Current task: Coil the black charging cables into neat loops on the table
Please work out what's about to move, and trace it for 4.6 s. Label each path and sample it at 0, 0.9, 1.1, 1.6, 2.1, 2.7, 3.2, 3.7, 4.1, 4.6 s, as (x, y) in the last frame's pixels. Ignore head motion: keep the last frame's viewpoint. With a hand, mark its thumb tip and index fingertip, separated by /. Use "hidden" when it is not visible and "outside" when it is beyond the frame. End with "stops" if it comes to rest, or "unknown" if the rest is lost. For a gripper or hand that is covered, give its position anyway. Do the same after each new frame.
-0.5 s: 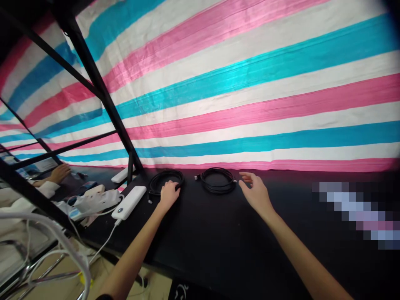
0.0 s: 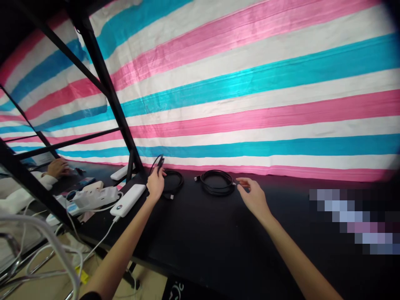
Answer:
black charging cable: (156, 172) (219, 199) (214, 199) (214, 177) (223, 184) (234, 177) (216, 195) (220, 190) (219, 188) (215, 192)
left hand: (161, 169)/(164, 171) (208, 173)/(215, 185) (198, 172)/(201, 181) (177, 169)/(177, 173) (155, 165)/(152, 179) (141, 165)/(143, 177) (177, 176)/(185, 170) (178, 171)/(180, 163) (176, 172)/(180, 167) (180, 178)/(183, 185)
right hand: (240, 186)/(237, 181) (231, 182)/(226, 184) (231, 180)/(226, 182) (256, 169)/(246, 176) (269, 164)/(268, 175) (312, 166)/(312, 167) (270, 164)/(273, 163) (275, 167)/(282, 171) (274, 167)/(281, 172) (250, 171)/(249, 168)

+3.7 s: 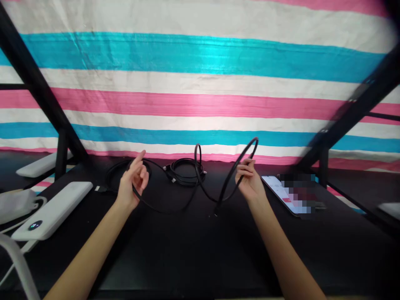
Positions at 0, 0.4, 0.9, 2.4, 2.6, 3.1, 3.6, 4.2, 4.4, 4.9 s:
black charging cable: (201, 185) (200, 183) (196, 189) (195, 201) (194, 206) (192, 208) (196, 188) (191, 175) (190, 178) (188, 183)
left hand: (144, 162)/(147, 151) (141, 163)/(147, 157) (147, 171)/(151, 180) (170, 176)/(180, 184) (184, 189)/(184, 187) (181, 184)/(183, 189) (186, 189)/(183, 189) (177, 183)/(180, 182) (175, 183)/(178, 178) (180, 189)/(188, 184)
right hand: (249, 157)/(255, 161) (249, 156)/(255, 161) (230, 161)/(227, 157) (211, 173)/(210, 170) (205, 176)/(205, 175) (199, 182)/(199, 174) (214, 168)/(211, 169) (206, 174)/(206, 171) (203, 181)/(203, 176) (206, 185)/(200, 178)

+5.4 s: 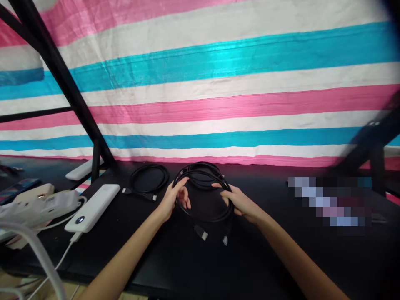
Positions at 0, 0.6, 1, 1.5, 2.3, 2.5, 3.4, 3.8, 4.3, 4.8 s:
black charging cable: (203, 195) (203, 200) (209, 212) (210, 220) (214, 195) (217, 190) (200, 178) (204, 184) (198, 190) (206, 205)
left hand: (188, 177)/(192, 180) (185, 184)/(187, 177) (193, 191)/(193, 178) (192, 190)/(197, 181) (196, 184)/(200, 187) (200, 189)/(208, 202) (190, 180)/(191, 179) (194, 184)/(198, 198) (181, 177)/(180, 173) (191, 185)/(190, 177)
right hand: (221, 194)/(213, 185) (216, 194)/(212, 190) (219, 186)/(219, 171) (219, 187)/(212, 181) (230, 175)/(235, 178) (239, 170)/(249, 184) (208, 195)/(200, 195) (219, 187)/(210, 186) (217, 197)/(208, 194) (218, 182)/(215, 177)

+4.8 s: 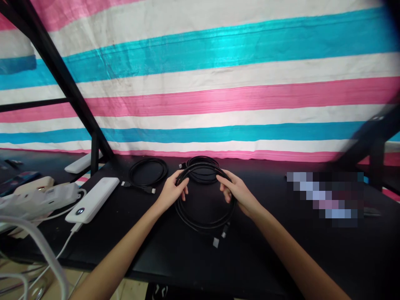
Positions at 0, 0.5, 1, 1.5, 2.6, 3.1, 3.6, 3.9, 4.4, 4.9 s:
black charging cable: (204, 197) (207, 208) (207, 208) (210, 207) (208, 216) (208, 216) (209, 219) (208, 219) (215, 184) (215, 182)
left hand: (190, 178)/(189, 171) (193, 176)/(193, 180) (194, 177)/(195, 175) (197, 184)/(180, 200) (193, 187)/(197, 177) (193, 186)/(198, 176) (196, 186)/(199, 181) (197, 185)/(199, 187) (195, 186)/(195, 183) (194, 183)/(193, 191)
right hand: (217, 176)/(214, 171) (217, 175)/(212, 170) (215, 177)/(213, 170) (214, 179)/(212, 180) (215, 183)/(208, 178) (215, 184)/(206, 176) (212, 186)/(208, 185) (211, 182)/(208, 185) (236, 162)/(230, 166) (238, 162)/(231, 163)

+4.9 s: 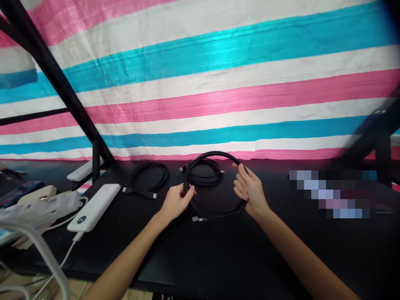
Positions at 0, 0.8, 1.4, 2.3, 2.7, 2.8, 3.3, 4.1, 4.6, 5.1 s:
black charging cable: (216, 185) (218, 185) (221, 175) (208, 194) (205, 199) (205, 200) (205, 206) (205, 223) (207, 227) (209, 230)
left hand: (195, 187)/(194, 195) (200, 186)/(204, 192) (199, 187)/(203, 192) (190, 177)/(193, 176) (182, 174)/(199, 178) (180, 173)/(200, 179) (194, 184)/(190, 191) (194, 190)/(192, 185) (194, 191)/(199, 185) (199, 191)/(201, 194)
right hand: (238, 164)/(231, 165) (240, 162)/(232, 164) (249, 160)/(237, 160) (228, 165)/(222, 178) (225, 172)/(222, 166) (224, 173)/(220, 168) (222, 180)/(216, 175) (213, 190)/(207, 182) stops

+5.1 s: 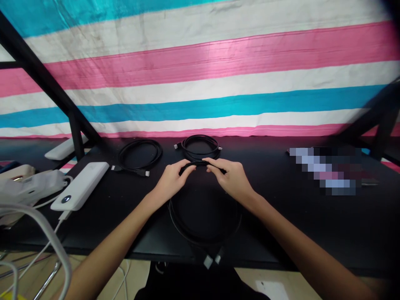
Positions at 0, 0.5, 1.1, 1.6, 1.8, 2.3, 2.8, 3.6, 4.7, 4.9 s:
black charging cable: (205, 204) (192, 171) (207, 154) (201, 144) (201, 142) (200, 146) stops
black charging cable: (140, 155) (140, 155) (140, 155) (140, 155) (140, 155) (140, 155) (134, 159) (181, 167) (188, 132) (192, 132)
left hand: (196, 167)/(198, 170) (171, 146)/(173, 153) (195, 160)/(193, 167) (187, 149)/(184, 155) (189, 143)/(186, 150) (168, 152)/(162, 145) (156, 154)/(156, 158) (211, 170)/(213, 154) (99, 131)/(114, 143) (122, 132)/(131, 151)
right hand: (209, 165)/(201, 160) (210, 171)/(208, 173) (223, 151)/(218, 153) (215, 153)/(212, 157) (217, 150)/(214, 152) (225, 151)/(224, 144) (231, 149)/(227, 145) (205, 170)/(197, 165) (281, 123)/(268, 129) (275, 125)/(264, 127)

